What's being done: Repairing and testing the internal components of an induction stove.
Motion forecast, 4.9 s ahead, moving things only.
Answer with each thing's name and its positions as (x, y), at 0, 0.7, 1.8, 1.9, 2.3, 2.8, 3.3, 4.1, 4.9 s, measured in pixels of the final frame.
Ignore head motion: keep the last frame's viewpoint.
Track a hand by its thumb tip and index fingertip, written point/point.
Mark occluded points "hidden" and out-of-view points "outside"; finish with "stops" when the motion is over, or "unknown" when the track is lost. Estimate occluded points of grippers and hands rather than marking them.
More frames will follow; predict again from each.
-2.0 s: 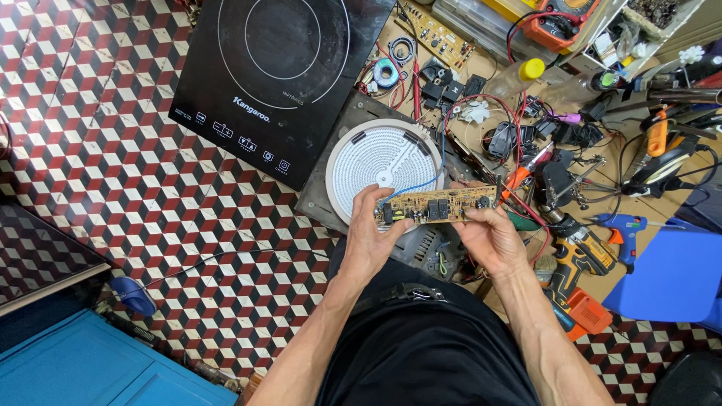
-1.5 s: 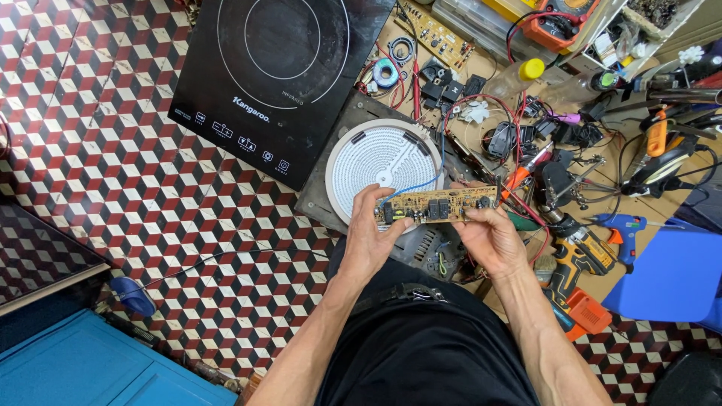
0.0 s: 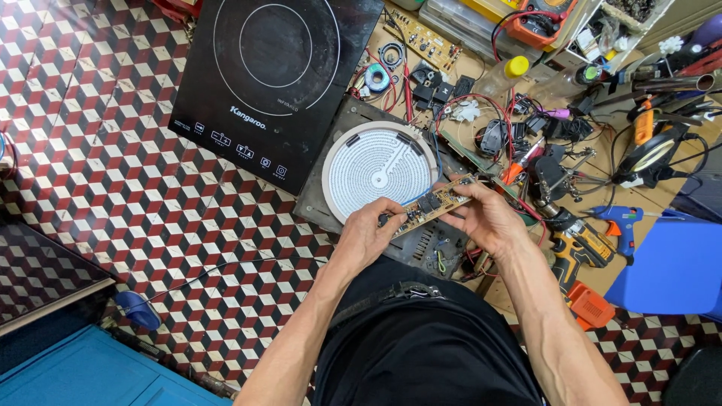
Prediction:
long green and tan circuit board: (432, 208) (426, 207) (405, 200) (401, 193) (408, 195) (405, 199) stops
orange soldering gun: (589, 307) (589, 307) (629, 353) (663, 390) (556, 382) (427, 282) (418, 282) (416, 273) (416, 272)
left hand: (404, 220)/(401, 216) (405, 209)/(408, 214) (387, 198)/(399, 210) (383, 191)/(398, 202) (387, 188)/(401, 206) (386, 196)/(393, 209) (380, 193)/(391, 208) stops
right hand: (459, 185)/(449, 177) (481, 179)/(474, 187) (602, 357)/(610, 365) (622, 384)/(638, 389) (508, 339)/(526, 333) (392, 276)/(390, 285) (386, 275)/(386, 279) (384, 265)/(402, 253) (386, 265)/(393, 261)

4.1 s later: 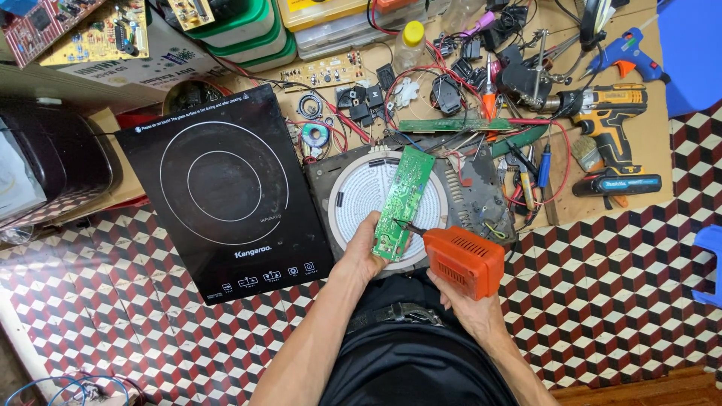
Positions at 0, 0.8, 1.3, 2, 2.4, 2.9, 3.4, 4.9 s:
right hand: (431, 277)/(439, 252) (433, 274)/(437, 264) (435, 272)/(438, 273) (434, 273)/(439, 277) (433, 271)/(437, 274) (434, 272)/(438, 276) (435, 272)/(438, 276) (436, 275)/(441, 281)

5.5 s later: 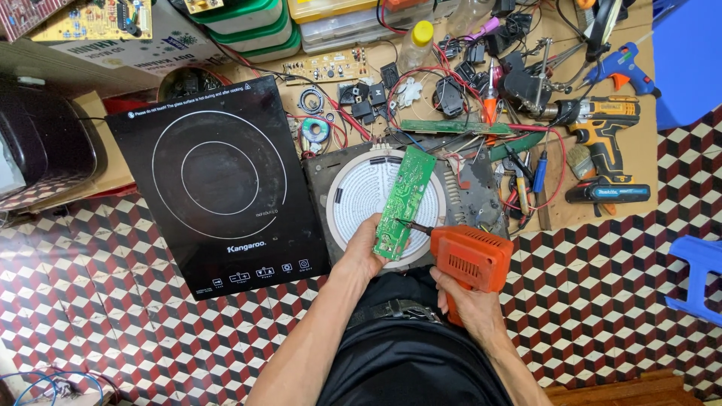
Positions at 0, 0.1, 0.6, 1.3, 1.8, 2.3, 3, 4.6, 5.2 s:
long green and tan circuit board: (404, 203) (402, 203) (404, 203) (404, 202) (404, 202) (404, 200) (405, 200) hidden (418, 190)
orange soldering gun: (468, 259) (466, 259) (467, 258) (467, 260) (467, 260) (467, 257) (469, 255) outside outside
right hand: (434, 273)/(437, 280) (434, 272)/(437, 279) (434, 272)/(438, 280) (435, 274)/(438, 281) (434, 272)/(436, 280) (435, 272)/(439, 279) (436, 270)/(440, 280) outside outside

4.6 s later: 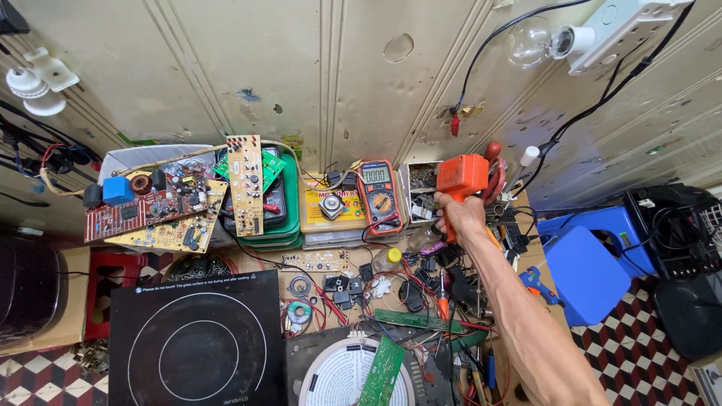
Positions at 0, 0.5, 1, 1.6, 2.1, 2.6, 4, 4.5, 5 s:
long green and tan circuit board: hidden (381, 382) (372, 394) stops
orange soldering gun: (460, 182) (528, 265) outside outside stops
right hand: (438, 196)/(442, 204) (488, 272)/(494, 272) outside outside stops

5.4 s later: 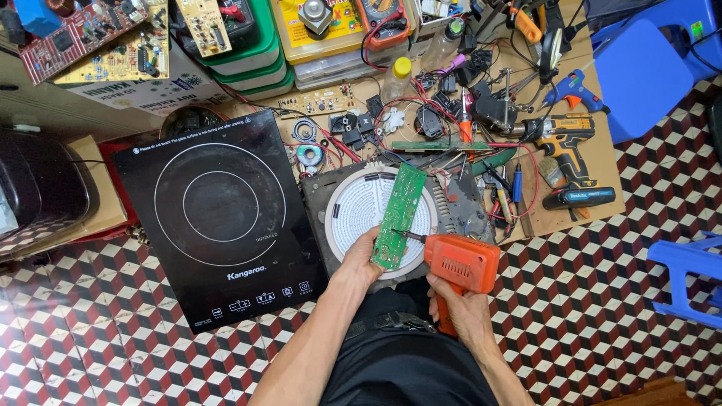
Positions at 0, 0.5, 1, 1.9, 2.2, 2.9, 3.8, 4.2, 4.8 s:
long green and tan circuit board: (398, 217) (398, 217) (398, 217) (399, 215) (399, 212) (392, 210) (385, 206) stops
orange soldering gun: (460, 265) (459, 265) (458, 267) (458, 266) (459, 266) (478, 266) (490, 275) (651, 222) (594, 166)
small black capacitor: hidden hidden hidden hidden hidden (359, 227) (374, 227) (439, 206) (589, 151)
left hand: (382, 227)/(392, 226) (381, 226)/(390, 227) (381, 225)/(391, 224) (381, 222)/(389, 223) (380, 220)/(389, 222) (351, 223)/(359, 229) (363, 223)/(376, 221) (428, 202)/(433, 202) (574, 146)/(570, 151)
right hand: (433, 277)/(430, 283) (433, 276)/(430, 284) (431, 280)/(430, 291) (430, 278)/(429, 287) (432, 277)/(430, 283) (444, 273)/(440, 277) (492, 278)/(531, 271) (635, 239)/(673, 241) (591, 188)/(616, 173)

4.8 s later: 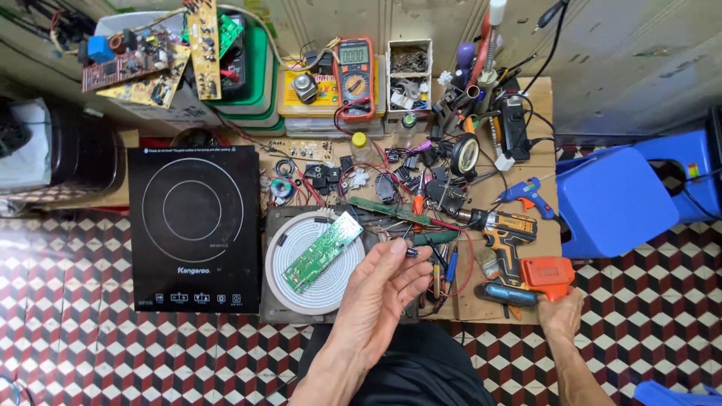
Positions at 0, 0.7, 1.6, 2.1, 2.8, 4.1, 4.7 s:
small black capacitor: (411, 253) (412, 255) (313, 249) (310, 249) (315, 245) (326, 237) (316, 236)
left hand: (394, 245)/(403, 248) (396, 243)/(402, 254) (295, 243)/(308, 244) (293, 246)/(305, 244) (298, 238)/(306, 245) (305, 239)/(319, 234) (297, 236)/(310, 230)
right hand: (540, 295)/(568, 288) (511, 255)/(506, 245) (322, 263)/(322, 246) (321, 259)/(320, 246) (328, 257)/(328, 242) (340, 242)/(339, 238) (329, 248)/(330, 232)

